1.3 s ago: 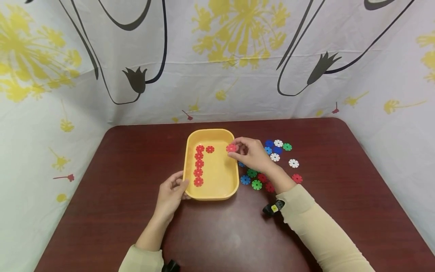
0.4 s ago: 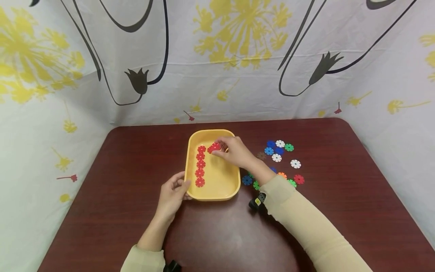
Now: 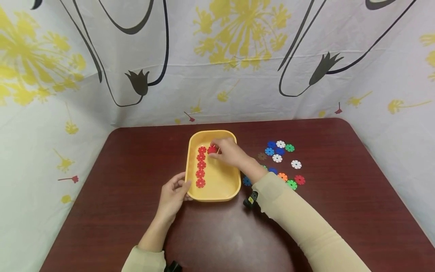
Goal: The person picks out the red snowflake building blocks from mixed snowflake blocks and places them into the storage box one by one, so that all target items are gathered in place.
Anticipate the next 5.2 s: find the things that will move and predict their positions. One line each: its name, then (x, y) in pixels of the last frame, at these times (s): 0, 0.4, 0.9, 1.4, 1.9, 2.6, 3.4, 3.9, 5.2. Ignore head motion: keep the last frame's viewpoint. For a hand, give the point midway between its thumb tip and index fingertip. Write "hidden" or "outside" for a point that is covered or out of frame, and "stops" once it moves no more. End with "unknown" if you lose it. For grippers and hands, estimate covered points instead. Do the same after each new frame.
red snowflake block: (213, 150) (208, 155) (209, 159) stops
right hand: (213, 151) (211, 158) (213, 152) (207, 152) (211, 147) (237, 143) (256, 153) (261, 164) (270, 181)

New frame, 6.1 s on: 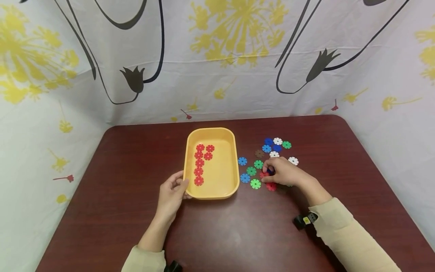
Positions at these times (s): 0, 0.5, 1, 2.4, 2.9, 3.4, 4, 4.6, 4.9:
red snowflake block: (264, 175) (264, 174) (264, 173) (252, 153) (244, 150) (235, 149) (224, 148) (211, 151) (207, 154)
right hand: (267, 178) (269, 177) (267, 175) (255, 156) (246, 153) (237, 151) (227, 149) (212, 155) (209, 157)

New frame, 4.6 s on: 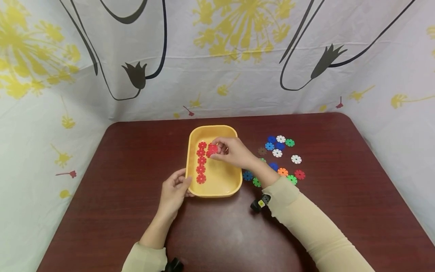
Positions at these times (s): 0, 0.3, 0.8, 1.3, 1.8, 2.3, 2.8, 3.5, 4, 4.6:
red snowflake block: (213, 149) (209, 152) (205, 155) (210, 160) stops
right hand: (215, 152) (211, 155) (207, 158) (211, 162) (214, 162) (213, 149) (229, 144) (247, 152) (254, 160) (266, 166)

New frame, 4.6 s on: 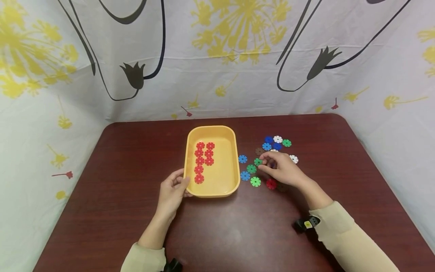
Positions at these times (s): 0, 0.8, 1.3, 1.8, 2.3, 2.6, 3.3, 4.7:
red snowflake block: (271, 184) (271, 183) (271, 183) (271, 182) (271, 181) (271, 181) (259, 161) (225, 156)
right hand: (263, 165) (273, 182) (275, 186) (275, 184) (272, 184) (271, 184) (260, 164) (226, 159)

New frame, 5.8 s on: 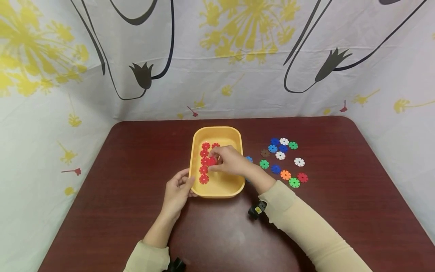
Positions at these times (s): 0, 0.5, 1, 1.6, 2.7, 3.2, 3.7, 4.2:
red snowflake block: (211, 162) (214, 170) stops
right hand: (213, 165) (215, 173) (221, 169) (219, 159) (260, 154) (280, 153) (295, 164) (303, 177)

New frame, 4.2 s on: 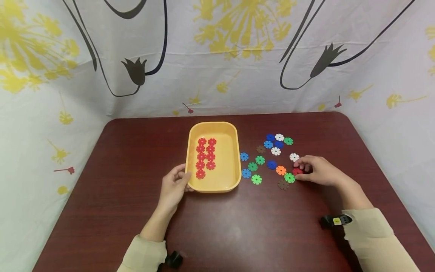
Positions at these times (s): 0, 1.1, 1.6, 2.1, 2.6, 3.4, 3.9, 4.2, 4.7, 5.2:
red snowflake block: (297, 172) (304, 173) (292, 158) (264, 155) (245, 157) (225, 158) (218, 159) (212, 163) (208, 171) (210, 174)
right hand: (299, 173) (307, 175) (293, 161) (266, 158) (246, 160) (228, 161) (220, 162) (215, 167) (210, 175) (210, 173)

